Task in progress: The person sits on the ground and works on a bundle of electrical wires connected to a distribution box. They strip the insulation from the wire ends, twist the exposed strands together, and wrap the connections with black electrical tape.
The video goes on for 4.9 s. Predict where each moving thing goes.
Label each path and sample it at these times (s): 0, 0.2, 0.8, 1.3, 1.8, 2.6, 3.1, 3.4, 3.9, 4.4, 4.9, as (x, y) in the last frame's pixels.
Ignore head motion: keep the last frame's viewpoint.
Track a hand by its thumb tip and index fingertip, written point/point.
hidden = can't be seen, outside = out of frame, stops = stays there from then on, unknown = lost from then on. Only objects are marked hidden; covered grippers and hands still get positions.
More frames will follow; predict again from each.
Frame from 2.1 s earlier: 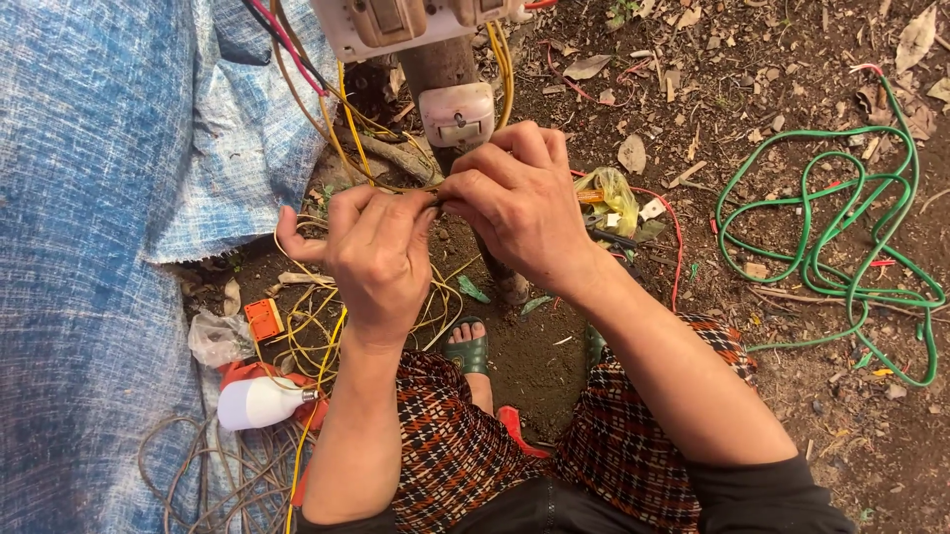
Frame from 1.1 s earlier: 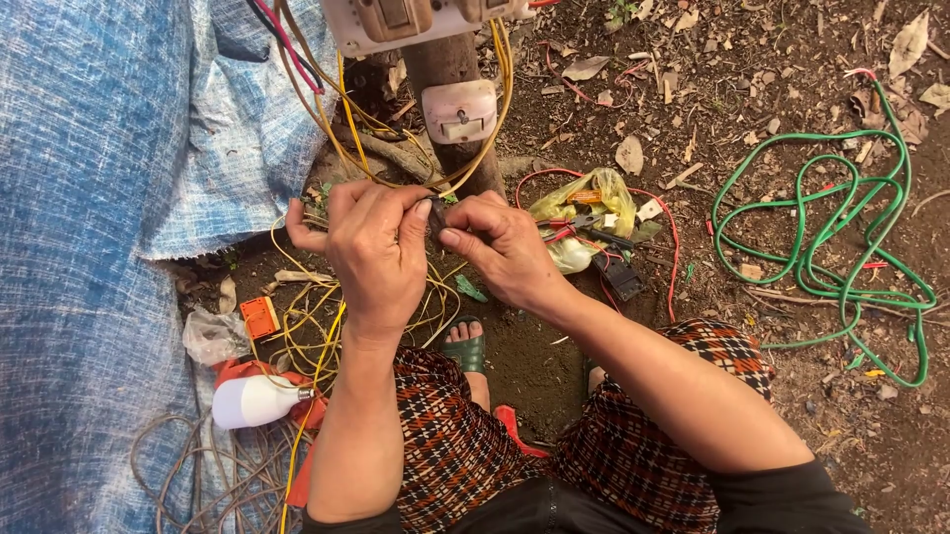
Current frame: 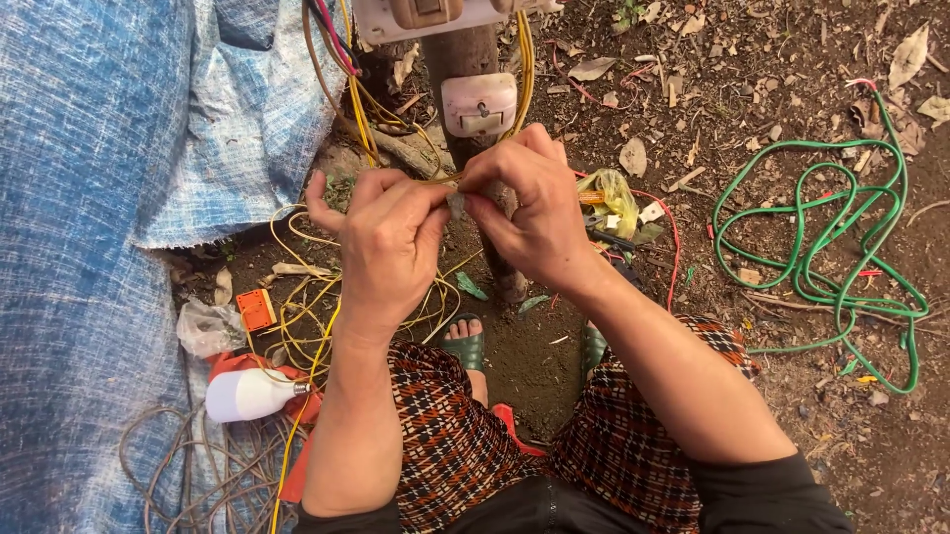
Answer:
yellow spliced wires: (447, 179) (451, 179) (460, 171) (444, 179) (456, 172) (466, 171) (474, 183) (468, 179) (464, 176) stops
short black tape strip: (456, 200) (464, 192) (481, 180) (463, 189) (461, 191) (450, 184) (461, 204) (456, 188) (464, 192) (475, 194) (470, 180)
left hand: (449, 193)/(454, 193) (462, 188)/(451, 195) (477, 184)/(463, 196) (457, 188)/(449, 196) (459, 187)/(457, 182) (447, 172)/(447, 170) (457, 177)/(458, 181) (445, 175)/(452, 182) (457, 189)/(467, 192) (474, 194)/(472, 198) (473, 179)/(468, 190)
right hand: (460, 189)/(464, 189) (462, 186)/(476, 182) (469, 191)/(493, 169) (469, 198)/(480, 203) (470, 186)/(464, 185) (468, 197)/(462, 180) (463, 216)/(458, 222) (484, 197)/(477, 185) (466, 202)/(469, 203) (476, 188)/(483, 192) (475, 174)/(481, 173)

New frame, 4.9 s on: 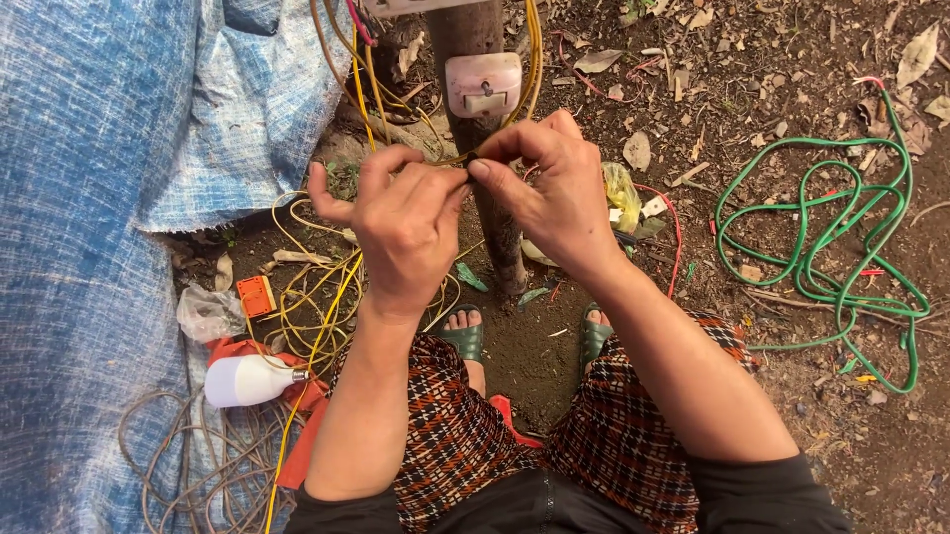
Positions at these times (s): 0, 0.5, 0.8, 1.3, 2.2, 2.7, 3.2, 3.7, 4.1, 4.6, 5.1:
yellow spliced wires: (463, 157) (452, 162) (454, 166) (462, 163) (466, 171) (479, 169) (474, 165) (475, 168) (466, 159) (469, 157) (476, 158)
short black tape strip: (469, 166) (464, 171) (469, 172) (459, 170) (449, 175) (464, 178) (461, 176) (463, 174) (474, 176) (485, 179) (484, 174)
left hand: (472, 165)/(467, 176) (473, 173)/(458, 178) (477, 178)/(468, 176) (467, 163)/(448, 159) (450, 163)/(452, 164) (460, 173)/(466, 168) (450, 155)/(456, 159) (464, 166)/(465, 166) (471, 171)/(476, 168) (484, 175)/(484, 173) (475, 170)/(478, 173)
right hand: (475, 160)/(480, 158) (470, 174)/(474, 165) (479, 164)/(483, 176) (470, 175)/(470, 164) (488, 166)/(491, 164) (467, 189)/(460, 196) (468, 200)/(464, 201) (468, 178)/(466, 178) (480, 175)/(484, 169) (501, 164)/(503, 146) (490, 167)/(484, 186)

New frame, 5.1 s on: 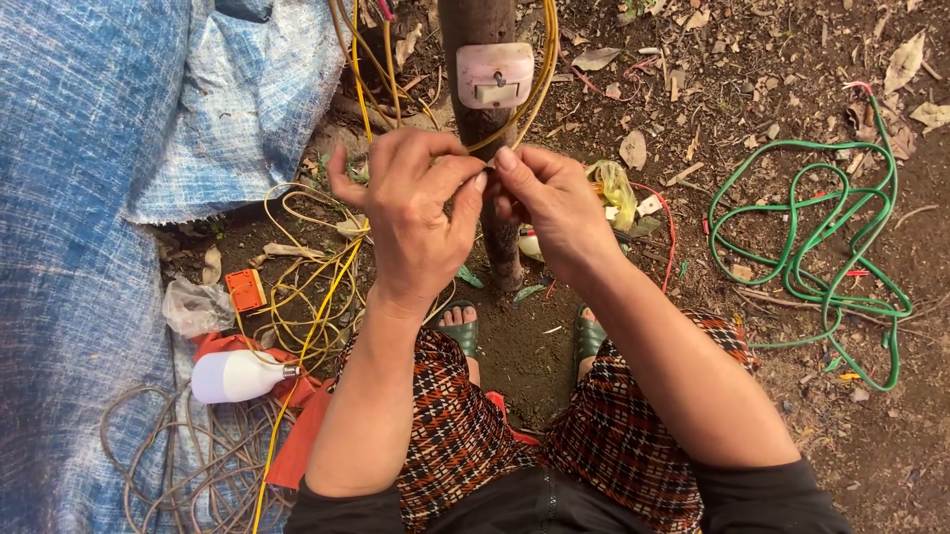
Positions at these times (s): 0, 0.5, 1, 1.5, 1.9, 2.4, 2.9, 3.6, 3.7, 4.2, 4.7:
yellow spliced wires: (484, 151) (483, 157) (477, 165) (474, 164) (463, 179) (450, 171) (452, 173) (457, 167) stops
short black tape strip: (491, 168) (487, 166) (480, 169) (478, 172) (475, 180) (463, 172) (468, 170) (471, 171) (475, 170) (470, 160) (476, 166)
left hand: (482, 163)/(486, 166) (475, 161)/(482, 150) (474, 168)/(469, 162) (473, 166)/(478, 171) (472, 172)/(476, 178) (458, 178)/(452, 176) (472, 179)/(463, 178) (465, 167)/(466, 171) (472, 171)/(469, 172) (453, 160)/(458, 166) (471, 168)/(470, 177)
right hand: (497, 160)/(490, 180) (497, 162)/(497, 178) (492, 157)/(487, 178) (490, 170)/(488, 166) (472, 170)/(483, 164) (461, 168)/(485, 173) (465, 157)/(483, 170) (472, 149)/(495, 166) (467, 152)/(496, 169) (481, 162)/(485, 143) (473, 148)/(489, 160)

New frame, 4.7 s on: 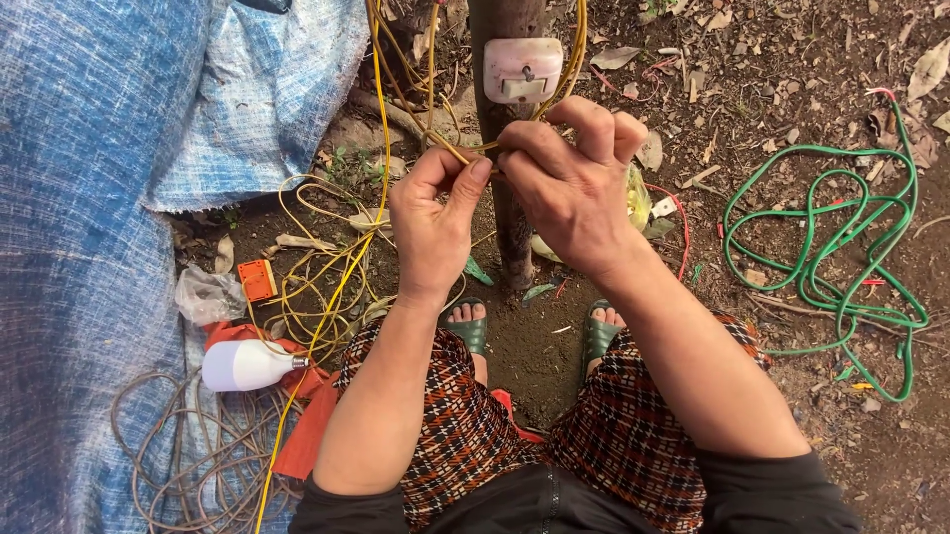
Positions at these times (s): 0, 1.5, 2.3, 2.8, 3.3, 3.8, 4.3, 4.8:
yellow spliced wires: (479, 162) (482, 167) (486, 158) (527, 144) stops
short black tape strip: (496, 163) (499, 167) (498, 161) (564, 125) stops
black electrical tape roll: hidden hidden hidden hidden hidden hidden (638, 136) (545, 190)
left hand: (489, 166)/(487, 175) (497, 171)/(490, 177) (456, 162)/(465, 178) (441, 179)/(386, 124) (424, 221)/(366, 165) (418, 225)/(400, 204) (538, 226)/(547, 202) (536, 210)/(525, 160)
right hand: (491, 145)/(507, 158) (498, 151)/(513, 162) (501, 149)/(507, 150) (705, 97)/(719, 71) (637, 198)/(628, 193) (615, 182)/(617, 163) (638, 122)/(632, 126) (547, 213)/(564, 179)

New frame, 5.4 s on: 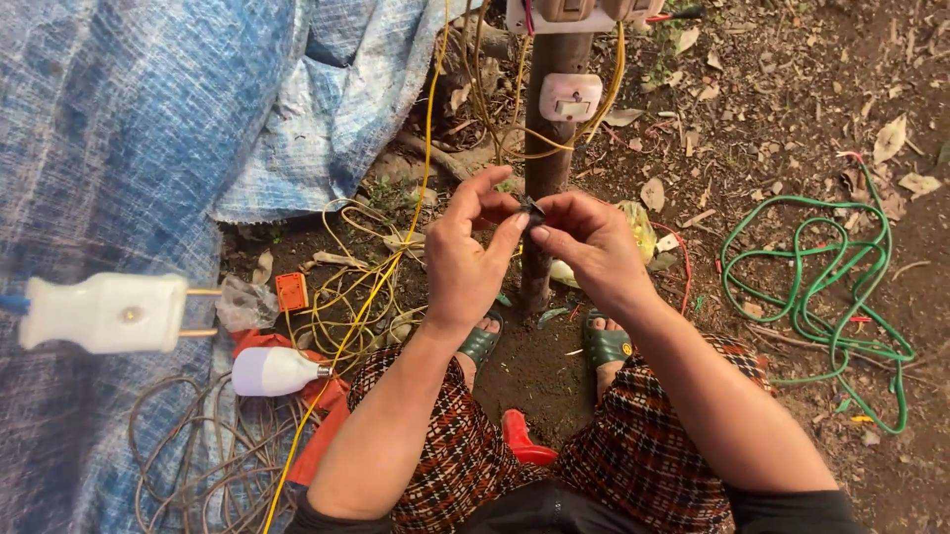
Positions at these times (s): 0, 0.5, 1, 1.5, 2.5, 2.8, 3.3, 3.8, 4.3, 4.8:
black electrical tape roll: (530, 214) (558, 217) (578, 215) (579, 227) (595, 223) (592, 236) (581, 228) (586, 232) (598, 207) (580, 190)
left hand: (519, 217)/(513, 171) (546, 219)/(543, 163) (565, 213)/(589, 167) (571, 219)/(596, 170) (585, 209)/(605, 192) (584, 221)/(595, 217) (578, 216)/(578, 214) (579, 222)/(578, 220) (589, 191)/(585, 198) (570, 181)/(572, 182)
right hand: (533, 233)/(534, 207) (561, 226)/(571, 206) (587, 212)/(588, 216) (587, 220)/(587, 213) (608, 225)/(611, 236) (618, 216)/(610, 210) (592, 218)/(591, 205) (591, 220)/(596, 219) (616, 177)/(618, 188) (575, 214)/(577, 220)

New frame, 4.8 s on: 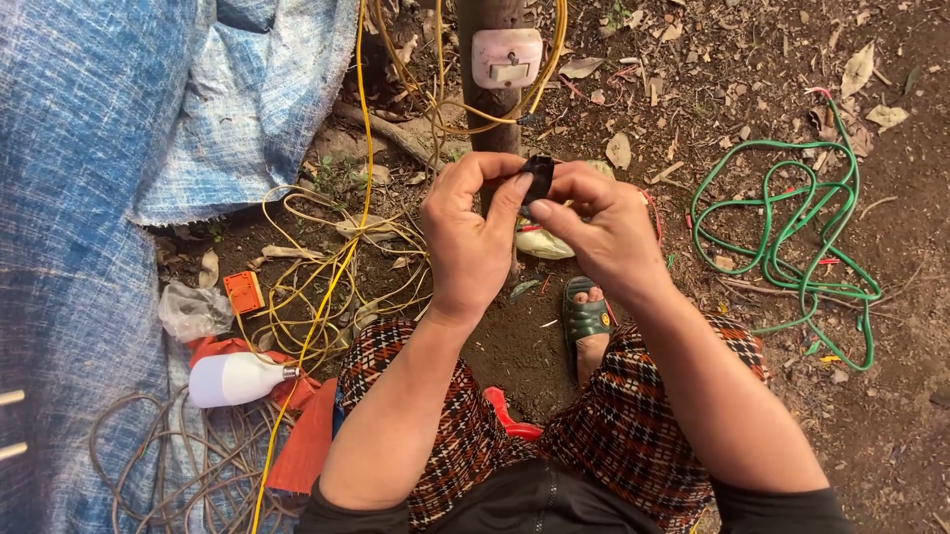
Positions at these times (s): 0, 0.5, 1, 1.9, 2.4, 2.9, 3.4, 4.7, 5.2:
black electrical tape roll: (537, 178) (526, 187) (525, 186) (566, 183) (566, 161) (571, 171) (665, 147) (588, 199) (585, 188)
left hand: (524, 171)/(527, 172) (519, 173)/(469, 109) (518, 177)/(462, 113) (506, 160)/(494, 141) (541, 196)/(546, 191) (530, 202)/(541, 201) (515, 204)/(519, 201) (572, 233)/(574, 229) (558, 223)/(564, 231)
right hand: (535, 205)/(539, 210) (556, 200)/(547, 196) (534, 218)/(552, 191) (574, 190)/(567, 197) (553, 190)/(555, 182) (571, 189)/(565, 194) (689, 140)/(689, 136) (625, 180)/(595, 189) (570, 192)/(571, 203)

